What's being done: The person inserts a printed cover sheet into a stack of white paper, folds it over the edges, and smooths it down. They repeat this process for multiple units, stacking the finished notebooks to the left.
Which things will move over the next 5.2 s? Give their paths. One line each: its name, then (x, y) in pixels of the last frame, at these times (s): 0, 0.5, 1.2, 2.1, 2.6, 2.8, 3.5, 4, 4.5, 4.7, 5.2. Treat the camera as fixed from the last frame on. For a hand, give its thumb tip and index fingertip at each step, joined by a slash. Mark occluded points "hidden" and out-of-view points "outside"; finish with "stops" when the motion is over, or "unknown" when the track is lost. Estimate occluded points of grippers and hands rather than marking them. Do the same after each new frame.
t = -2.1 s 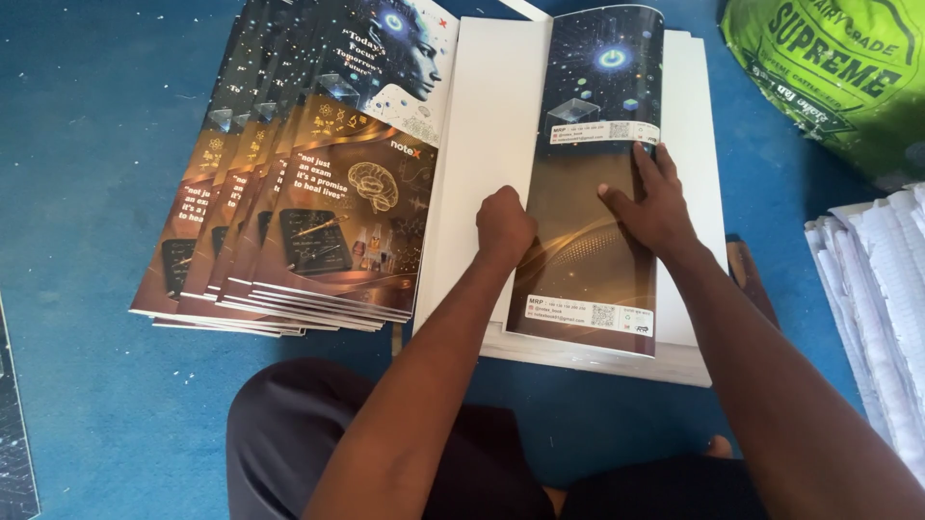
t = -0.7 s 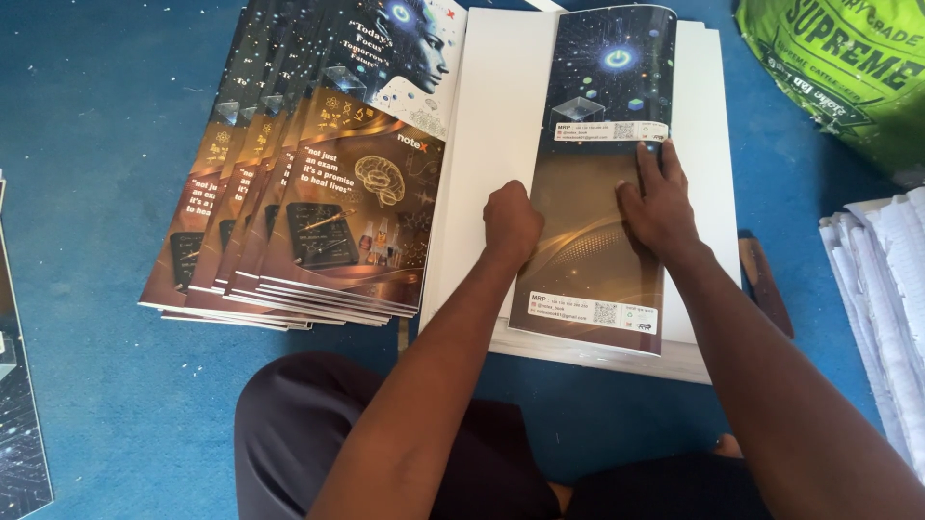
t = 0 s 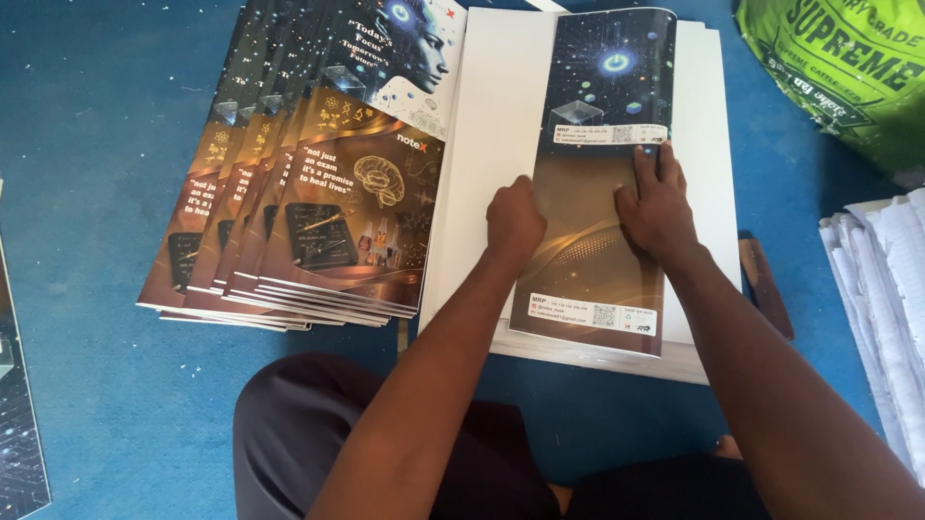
dark wooden creasing block: (765, 286) (765, 286) (765, 286) (764, 285) (696, 208) (668, 227) (679, 192) (675, 143) (675, 96) (678, 76) (682, 49)
left hand: (529, 210)/(529, 195) (582, 243)/(562, 201) (582, 244)/(586, 195) (577, 249)/(580, 197) (577, 245)/(581, 196) (574, 244)/(581, 196) (577, 244)/(582, 198) (575, 242)/(579, 199) (577, 254)/(580, 203) stops
right hand: (619, 189)/(640, 148) (610, 196)/(632, 160) (622, 206)/(635, 169) (750, 299)/(764, 288) (699, 228)/(690, 186) (671, 250)/(661, 216) (682, 210)/(672, 180) (681, 165)/(674, 134) (679, 124)/(683, 95) (678, 104)/(683, 77) (675, 82)/(687, 49)

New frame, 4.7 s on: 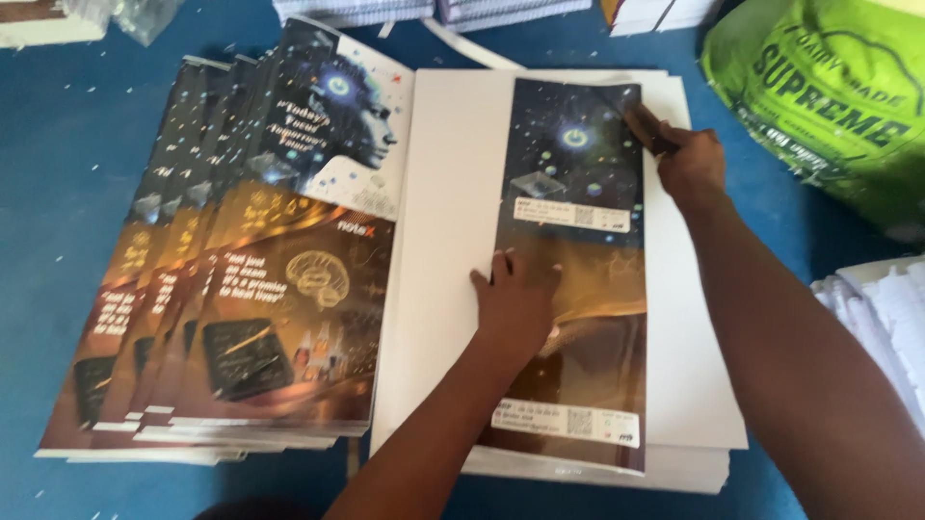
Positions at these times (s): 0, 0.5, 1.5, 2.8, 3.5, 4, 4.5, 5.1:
printed notebook cover sheet: (571, 253) (572, 251) (573, 244) (570, 235) (571, 235) (571, 235) (562, 222) (563, 223)
dark wooden creasing block: (650, 131) (653, 99) (663, 194) (710, 393) (752, 517) outside outside outside
left hand: (556, 331)/(555, 268) (556, 331)/(557, 266) (561, 326)/(557, 257) (555, 315)/(542, 246) (553, 312)/(541, 246) (557, 317)/(539, 248) (552, 302)/(533, 234) (547, 301)/(532, 233)
right hand: (657, 149)/(660, 119) (651, 124)/(661, 89) (656, 208)/(655, 166) (668, 324)/(653, 280) (675, 395)/(659, 352) (680, 419)/(669, 370) (672, 384)/(671, 334) (678, 416)/(655, 374)

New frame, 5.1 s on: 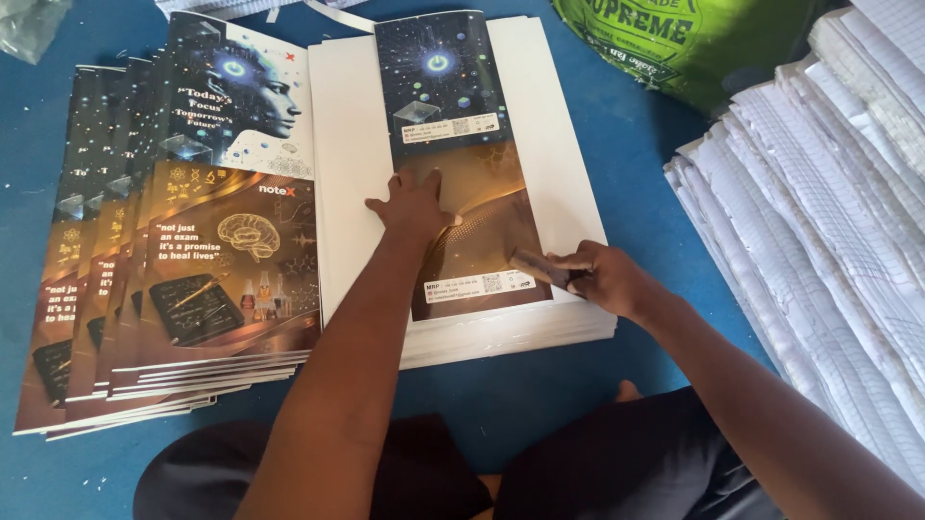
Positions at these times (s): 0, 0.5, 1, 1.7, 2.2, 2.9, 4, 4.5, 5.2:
printed notebook cover sheet: (458, 156) (459, 156) (457, 167) (454, 177) (454, 177) (424, 182) (235, 182) stops
printed notebook cover sheet: hidden hidden hidden hidden hidden (504, 184) (504, 184) (446, 176) (448, 181)
dark wooden creasing block: (548, 269) (558, 289) (618, 234) (639, 332) stops
left hand: (459, 226)/(436, 171) (459, 227)/(435, 170) (455, 238)/(432, 183) (441, 248)/(423, 226) (474, 268)/(437, 258) (471, 233)/(461, 230) (155, 238)/(165, 209) (192, 268)/(160, 222) (335, 275)/(320, 256)
right hand: (572, 288)/(550, 261) (575, 302)/(550, 275) (618, 234)/(613, 206) (575, 239)/(579, 226) (518, 268)/(519, 246) (527, 264)/(480, 239) (535, 262)/(536, 241) (569, 249)/(608, 223) (588, 240)/(608, 219)

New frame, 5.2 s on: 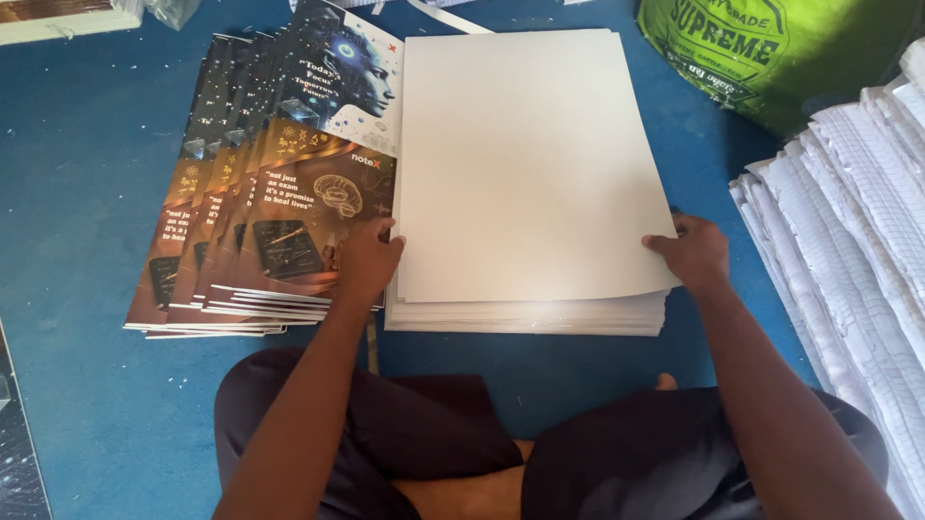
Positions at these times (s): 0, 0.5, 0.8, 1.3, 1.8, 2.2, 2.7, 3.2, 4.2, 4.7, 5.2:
printed notebook cover sheet: (523, 162) (530, 158) (535, 155) (569, 159) (553, 164) (582, 152) (565, 147) (553, 145) (528, 146) stops
left hand: (403, 239)/(391, 222) (399, 239)/(377, 218) (406, 232)/(395, 216) (453, 241)/(440, 216) (468, 246)/(458, 220) (466, 245)/(464, 239) (475, 246)/(466, 227) (512, 196)/(497, 219) (492, 216)/(481, 216) (498, 203)/(470, 202) (490, 202)/(468, 199)
right hand: (643, 241)/(665, 224) (663, 219)/(663, 221) (672, 219)/(669, 223) (696, 217)/(686, 193) (623, 218)/(631, 184) (557, 249)/(568, 211) (539, 260)/(543, 222) (526, 266)/(524, 224) (547, 159)/(577, 119) (548, 172)/(582, 132) (543, 171)/(575, 129)

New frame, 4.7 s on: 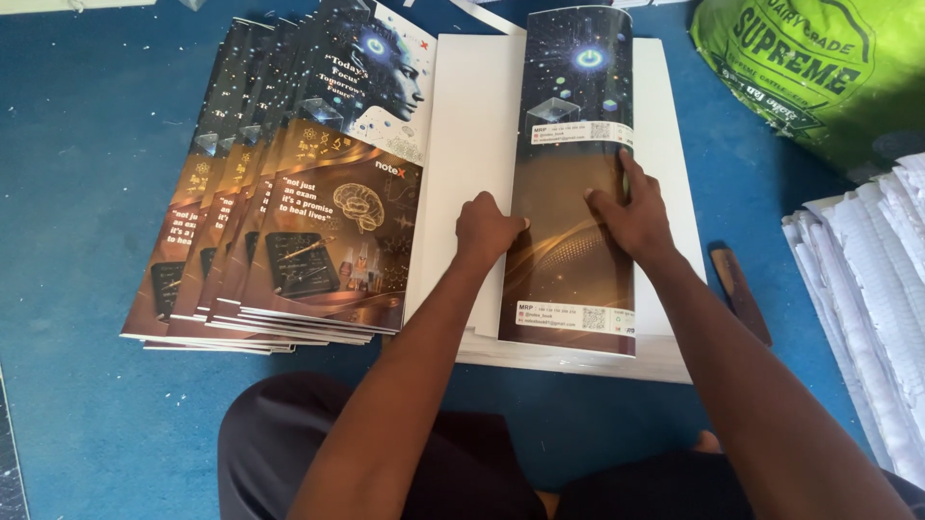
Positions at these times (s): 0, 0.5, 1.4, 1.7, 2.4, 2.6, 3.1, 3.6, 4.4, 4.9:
dark wooden creasing block: (739, 293) (739, 293) (739, 293) (739, 293) (739, 293) (739, 293) (739, 293) (739, 293) (739, 284) (639, 197)
left hand: (529, 222)/(498, 218) (519, 220)/(496, 214) (497, 220)/(492, 215) (497, 219)/(493, 215) (519, 223)/(515, 212) (539, 235)/(528, 212) (557, 207)/(542, 187) (549, 199)/(536, 187) (541, 211)/(546, 193) (541, 208)/(548, 193)
right hand: (589, 195)/(628, 153) (582, 192)/(619, 148) (572, 198)/(610, 152) (570, 200)/(608, 153) (566, 205)/(600, 162) (566, 203)/(598, 163) (563, 207)/(595, 168) (671, 212)/(679, 193) (726, 286)/(741, 280) (646, 214)/(630, 181)

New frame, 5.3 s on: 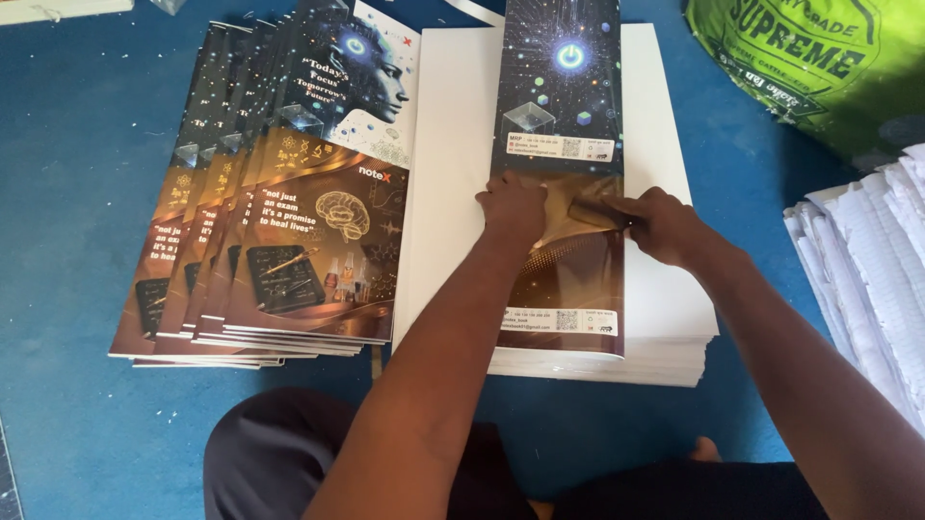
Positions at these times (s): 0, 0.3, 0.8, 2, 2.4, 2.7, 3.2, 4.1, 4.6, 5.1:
dark wooden creasing block: (607, 215) (613, 209) (622, 156) (620, 47) (621, 39) (617, 69) (616, 140) (631, 247) (637, 307) (651, 269)
left hand: (533, 210)/(541, 191) (535, 214)/(541, 193) (535, 215)/(543, 189) (534, 232)/(541, 190) (533, 233)/(543, 188) (533, 244)/(541, 192) (537, 215)/(542, 187) (526, 220)/(539, 187) (527, 222)/(539, 187) (536, 229)/(534, 176)
right hand: (629, 232)/(605, 198) (633, 225)/(609, 194) (637, 176)/(622, 142) (630, 73)/(638, 42) (636, 67)/(633, 35) (635, 95)/(627, 65) (634, 161)/(618, 126) (641, 261)/(624, 231) (650, 317)/(623, 286) (655, 294)/(650, 250)

